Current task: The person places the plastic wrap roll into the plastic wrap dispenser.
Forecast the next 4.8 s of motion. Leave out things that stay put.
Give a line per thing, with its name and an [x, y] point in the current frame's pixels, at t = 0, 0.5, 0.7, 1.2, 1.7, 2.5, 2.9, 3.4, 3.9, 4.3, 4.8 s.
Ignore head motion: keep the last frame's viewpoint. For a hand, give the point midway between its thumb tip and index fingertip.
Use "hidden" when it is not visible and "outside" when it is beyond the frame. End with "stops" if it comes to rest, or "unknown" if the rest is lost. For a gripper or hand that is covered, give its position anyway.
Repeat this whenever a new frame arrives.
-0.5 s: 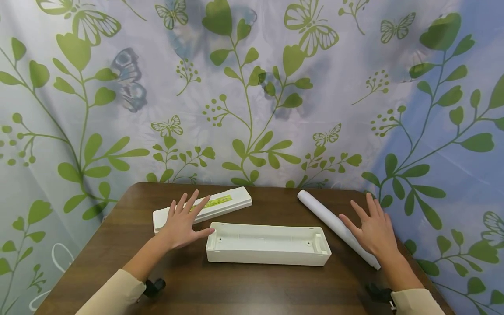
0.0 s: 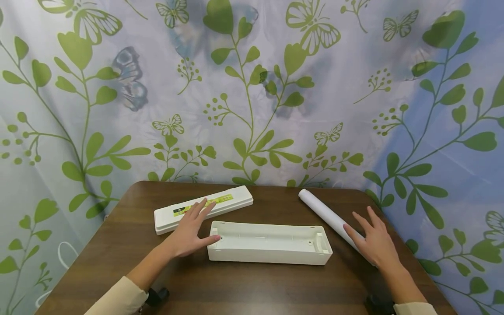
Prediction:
white plastic wrap roll: [338, 225] [338, 225] [338, 225] [339, 226] [338, 228] [338, 228] [337, 228] [336, 228] [334, 227] [333, 223] [329, 219]
left hand: [220, 220] [224, 229] [224, 231] [225, 236] stops
right hand: [355, 221] [355, 227] [355, 230] [355, 234] [356, 236] [355, 237] [354, 236] [354, 235] [351, 234] [350, 231] [347, 228]

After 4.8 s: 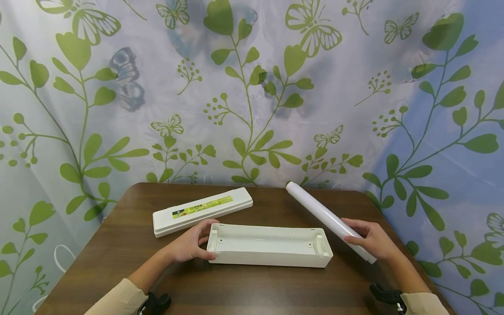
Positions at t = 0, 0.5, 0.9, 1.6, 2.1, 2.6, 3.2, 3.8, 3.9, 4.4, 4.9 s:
white plastic wrap roll: [329, 221] [325, 218] [321, 215] [307, 216] [300, 220] [292, 223] [281, 228] [274, 232] [274, 232] [270, 237] [269, 240]
right hand: [347, 230] [344, 227] [340, 225] [330, 226] [323, 229] [317, 230] [308, 233] [302, 236] [302, 237] [299, 239] [297, 242]

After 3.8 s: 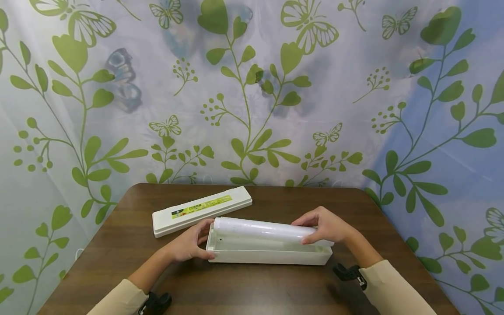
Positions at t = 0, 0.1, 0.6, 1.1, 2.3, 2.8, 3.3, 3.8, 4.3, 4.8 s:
white plastic wrap roll: [272, 232] [272, 232] [268, 237] [267, 240] stops
right hand: [301, 235] [300, 236] [297, 239] [295, 241] [295, 242] [295, 242] [294, 243] [302, 238] [315, 233] [328, 232]

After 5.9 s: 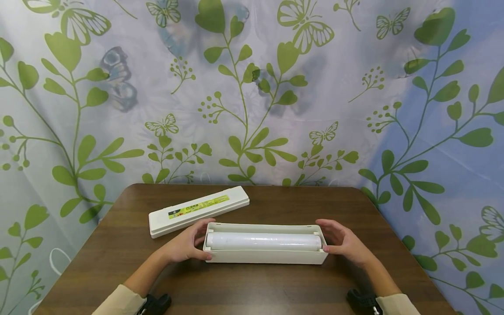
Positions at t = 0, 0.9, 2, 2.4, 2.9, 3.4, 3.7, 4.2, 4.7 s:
left hand: [217, 239] [208, 239] [190, 237] [181, 228] [172, 221] [167, 221] stops

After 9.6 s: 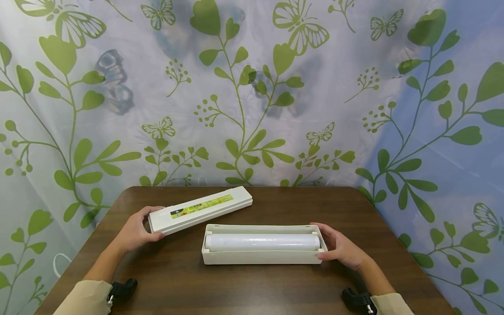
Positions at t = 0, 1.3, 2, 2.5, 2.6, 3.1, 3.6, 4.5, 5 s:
white dispenser lid with green label: [201, 209] [214, 203] [223, 201] [228, 200] [229, 200] [235, 203] [240, 203] [246, 207] [252, 208]
left hand: [167, 222] [174, 218] [182, 216] [185, 215] [186, 215] [191, 216] [195, 218] [201, 217] [206, 216]
right hand: [318, 241] [319, 239] [315, 222] [306, 210] [304, 207] [298, 197] [295, 192] [294, 202] [300, 203]

